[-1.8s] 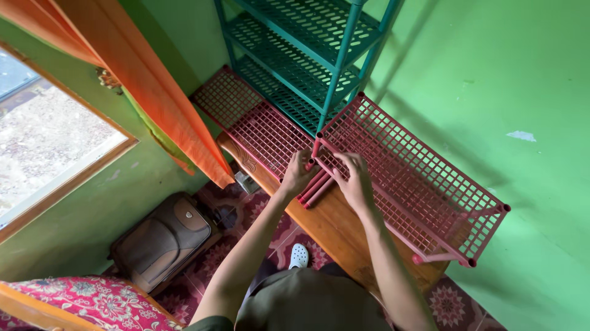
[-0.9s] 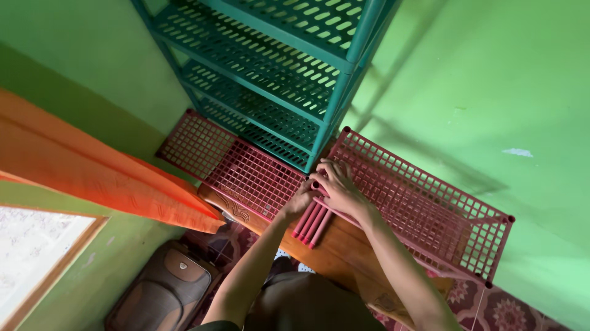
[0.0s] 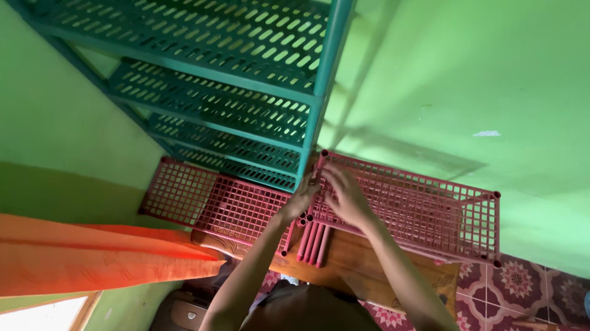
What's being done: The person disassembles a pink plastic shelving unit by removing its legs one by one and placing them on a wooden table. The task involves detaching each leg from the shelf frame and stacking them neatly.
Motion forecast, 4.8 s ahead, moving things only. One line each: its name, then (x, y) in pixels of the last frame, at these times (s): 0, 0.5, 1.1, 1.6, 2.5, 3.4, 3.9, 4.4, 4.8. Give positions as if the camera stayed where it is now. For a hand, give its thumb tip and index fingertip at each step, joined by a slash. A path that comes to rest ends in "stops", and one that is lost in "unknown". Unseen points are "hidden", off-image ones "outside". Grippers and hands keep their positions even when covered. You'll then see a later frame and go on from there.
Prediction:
pink plastic grid shelf panel: (407, 207) (406, 208) (410, 208) (417, 208) (434, 222) (371, 259) (274, 285) (248, 274) (207, 240)
pink plastic tube leg: hidden (319, 155) (320, 155) (321, 141) stops
left hand: (318, 184)/(318, 170) (319, 160)/(318, 153) (323, 159)/(318, 150) (327, 163)/(323, 158) (324, 191)/(331, 193) (288, 306)/(293, 290) (206, 315)/(216, 302) (175, 286)/(189, 276) (153, 254)/(168, 240)
right hand: (325, 193)/(323, 172) (323, 154)/(321, 155) (322, 152)/(325, 154) (355, 153)/(354, 146) (432, 253)/(431, 247) (354, 288)/(359, 280) outside/(284, 306) (370, 281)/(347, 267) (295, 242)/(294, 227)

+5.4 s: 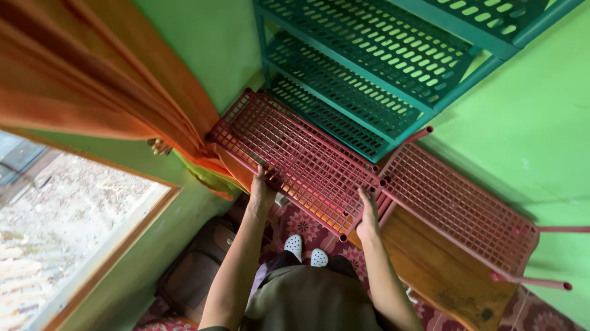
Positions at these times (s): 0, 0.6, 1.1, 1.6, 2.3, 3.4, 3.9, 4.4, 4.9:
pink plastic grid shelf panel: (295, 164) (296, 153) (300, 152) (306, 155) stops
pink plastic tube leg: (539, 282) (539, 282) (539, 282) (539, 282) (539, 282) (539, 282) (548, 302) (552, 297) (555, 296)
left hand: (258, 165)/(268, 165) (261, 160)/(270, 157) (279, 169)/(267, 171) (304, 178)/(294, 175) (316, 202)/(316, 205) (457, 279)/(456, 280) (545, 305)/(532, 279) (547, 295)/(534, 289) (553, 292)/(545, 299)
right hand: (361, 189)/(359, 185) (356, 178)/(359, 181) (359, 178)/(382, 179) (358, 194)/(376, 180) (368, 199)/(374, 192) (477, 304)/(474, 300) (516, 302)/(533, 295) (522, 291)/(525, 284) (514, 290)/(519, 285)

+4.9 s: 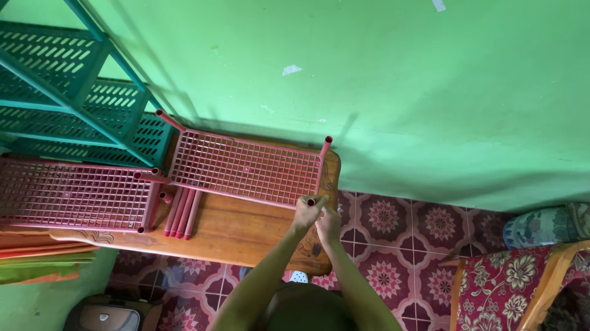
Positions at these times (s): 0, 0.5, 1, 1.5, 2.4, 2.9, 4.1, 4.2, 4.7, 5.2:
pink plastic tube leg: (311, 203) (318, 192) (285, 214) (246, 226) (207, 220) (196, 210) stops
left hand: (325, 198)/(325, 207) (337, 191)/(321, 201) (275, 185)/(278, 189) (244, 221)/(245, 217) (198, 249)/(187, 232) (193, 244)/(187, 226) (296, 178)/(292, 175) (310, 172)/(305, 169) (333, 143)/(328, 142) (331, 134)/(328, 150)
right hand: (314, 211)/(316, 205) (313, 213)/(316, 208) (291, 218)/(284, 218) (245, 233)/(251, 234) (195, 226)/(209, 210) (189, 224)/(201, 202) (313, 190)/(316, 191) (324, 188)/(326, 187) (329, 166)/(332, 154) (313, 149)/(317, 141)

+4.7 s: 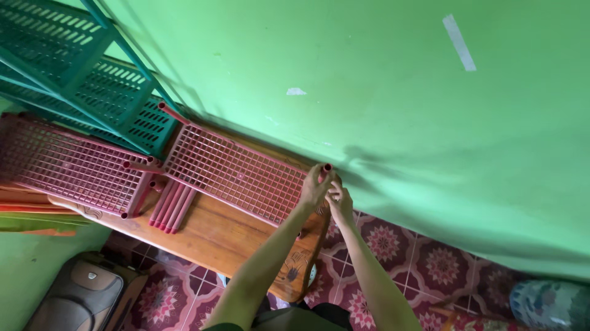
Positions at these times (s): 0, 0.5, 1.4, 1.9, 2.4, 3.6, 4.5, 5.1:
pink plastic tube leg: (324, 172) (320, 168) (291, 165) (273, 207) (231, 211) (153, 206) stops
pink plastic tube leg: (143, 167) (143, 167) (143, 167) (143, 167) (143, 167) (143, 167) (129, 164) (133, 163)
left hand: (331, 173)/(327, 168) (332, 162)/(325, 177) (280, 150)/(289, 156) (275, 188)/(278, 186) (232, 228)/(238, 226) (178, 226)/(176, 221) (131, 163)/(125, 155) (133, 162)/(128, 155)
right hand: (324, 192)/(330, 179) (312, 171)/(318, 163) (301, 189)/(297, 190) (279, 208)/(282, 203) (236, 209)/(240, 207) (187, 214)/(193, 203) (162, 182)/(160, 167) (169, 176)/(162, 164)

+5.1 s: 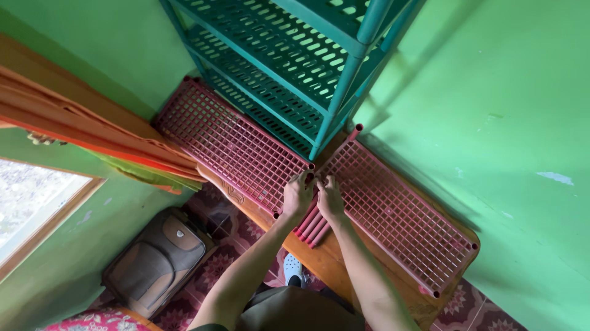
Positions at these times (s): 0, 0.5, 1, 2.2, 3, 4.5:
pink plastic tube leg: (309, 178) (310, 177) (306, 179) (328, 230) (341, 251) (334, 227)
left hand: (312, 179)/(310, 170) (313, 177)/(315, 174) (311, 180)/(313, 173) (332, 220)/(326, 208) (335, 277)/(331, 267) (352, 157)/(345, 142)
right hand: (320, 192)/(317, 178) (324, 195)/(317, 180) (325, 197)/(317, 179) (325, 241)/(324, 236) (331, 261)/(345, 245) (349, 174)/(353, 168)

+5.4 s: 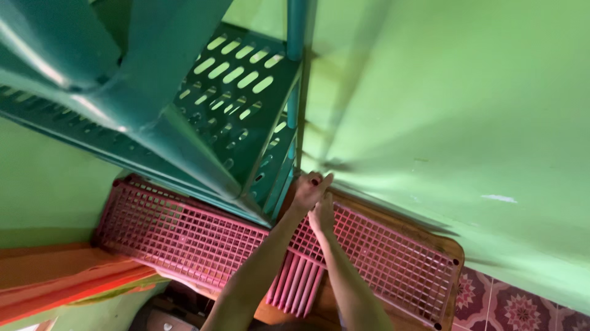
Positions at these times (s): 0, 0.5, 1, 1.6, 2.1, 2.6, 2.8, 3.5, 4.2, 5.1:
pink plastic grid shelf panel with feet: (371, 253) (371, 253) (371, 253) (371, 253) (371, 253) (371, 253) (371, 253) (371, 253) (371, 253) (381, 246)
pink plastic tube leg: (316, 292) (316, 292) (316, 292) (316, 292) (316, 292) (316, 292) (328, 294) (331, 311) stops
pink plastic tube leg: (314, 183) (309, 204) (336, 260) (361, 327) outside (339, 319) (341, 320) (339, 316) stops
left hand: (331, 178)/(324, 187) (304, 176)/(311, 192) (337, 230)/(335, 222) outside/(345, 322) outside outside/(326, 311) outside/(322, 308) (368, 312)/(357, 292) (352, 279)/(339, 266) (352, 249)/(352, 248)
right hand: (309, 200)/(319, 186) (323, 215)/(314, 211) (328, 265)/(327, 262) (348, 314)/(353, 296) outside/(341, 302) (327, 306)/(338, 279) (330, 308)/(340, 281) (389, 308)/(389, 292) (372, 278)/(367, 273) (412, 279)/(407, 275)

